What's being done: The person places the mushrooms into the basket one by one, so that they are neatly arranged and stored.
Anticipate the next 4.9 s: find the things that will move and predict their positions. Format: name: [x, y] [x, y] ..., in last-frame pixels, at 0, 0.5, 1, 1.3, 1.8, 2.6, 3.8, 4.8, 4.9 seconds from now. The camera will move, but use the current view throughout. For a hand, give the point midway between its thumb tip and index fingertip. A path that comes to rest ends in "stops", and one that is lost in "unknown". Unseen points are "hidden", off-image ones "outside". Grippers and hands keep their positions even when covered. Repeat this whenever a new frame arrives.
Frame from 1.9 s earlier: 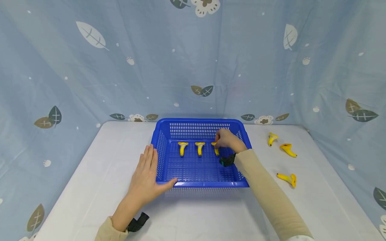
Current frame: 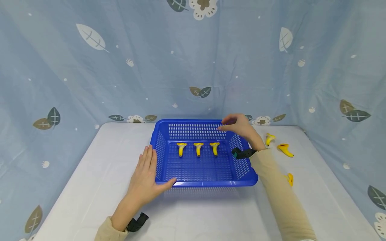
yellow chanterelle mushroom: [290, 179] [290, 179] [290, 179] [290, 179] [290, 179] [283, 177] [281, 180] [274, 165] [272, 162]
right hand: [220, 126] [244, 125] [272, 134] [284, 147] [290, 163] [290, 177] [285, 176] [276, 162] [275, 159]

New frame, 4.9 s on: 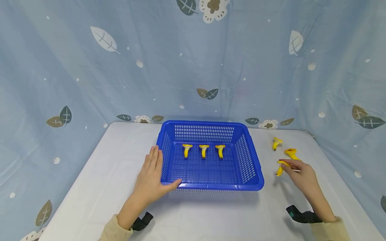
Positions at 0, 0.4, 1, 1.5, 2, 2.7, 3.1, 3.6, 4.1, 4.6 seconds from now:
yellow chanterelle mushroom: [280, 167] [274, 155] [253, 141] [231, 135] [212, 134] [191, 143] [185, 155] [184, 165] stops
right hand: [282, 164] [277, 151] [255, 136] [232, 131] [213, 130] [191, 141] [185, 153] [184, 163] stops

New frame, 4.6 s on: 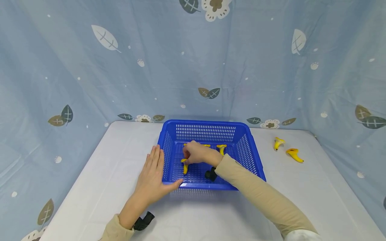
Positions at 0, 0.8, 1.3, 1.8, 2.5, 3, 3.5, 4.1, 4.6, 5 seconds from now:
right hand: [184, 163] [187, 159] [202, 147] [233, 133] [290, 127] [303, 141] [298, 152] [295, 154] stops

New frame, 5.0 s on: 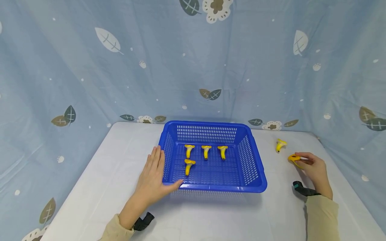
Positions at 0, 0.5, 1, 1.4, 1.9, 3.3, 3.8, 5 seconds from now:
yellow chanterelle mushroom: [294, 159] [297, 158] [295, 153] [290, 149] [275, 141] [216, 142] [208, 154] [206, 170]
right hand: [297, 159] [298, 155] [295, 148] [290, 144] [276, 137] [215, 140] [209, 152] [204, 167]

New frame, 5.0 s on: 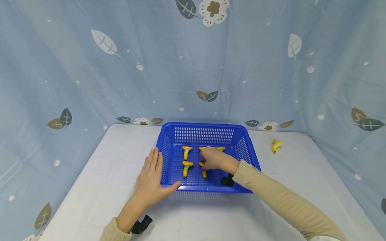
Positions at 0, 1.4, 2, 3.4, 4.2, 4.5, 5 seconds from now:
right hand: [201, 169] [214, 153] [240, 136] [285, 138] [279, 144] stops

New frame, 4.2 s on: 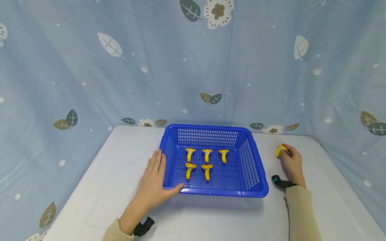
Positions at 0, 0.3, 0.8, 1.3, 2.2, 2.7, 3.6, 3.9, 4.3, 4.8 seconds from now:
yellow chanterelle mushroom: [280, 149] [278, 151] [278, 151] [278, 152] [282, 145] [280, 139] [264, 139] [252, 139] [239, 147] [231, 155]
right hand: [285, 148] [284, 149] [283, 149] [283, 149] [285, 142] [283, 135] [265, 134] [252, 135] [239, 142] [229, 152]

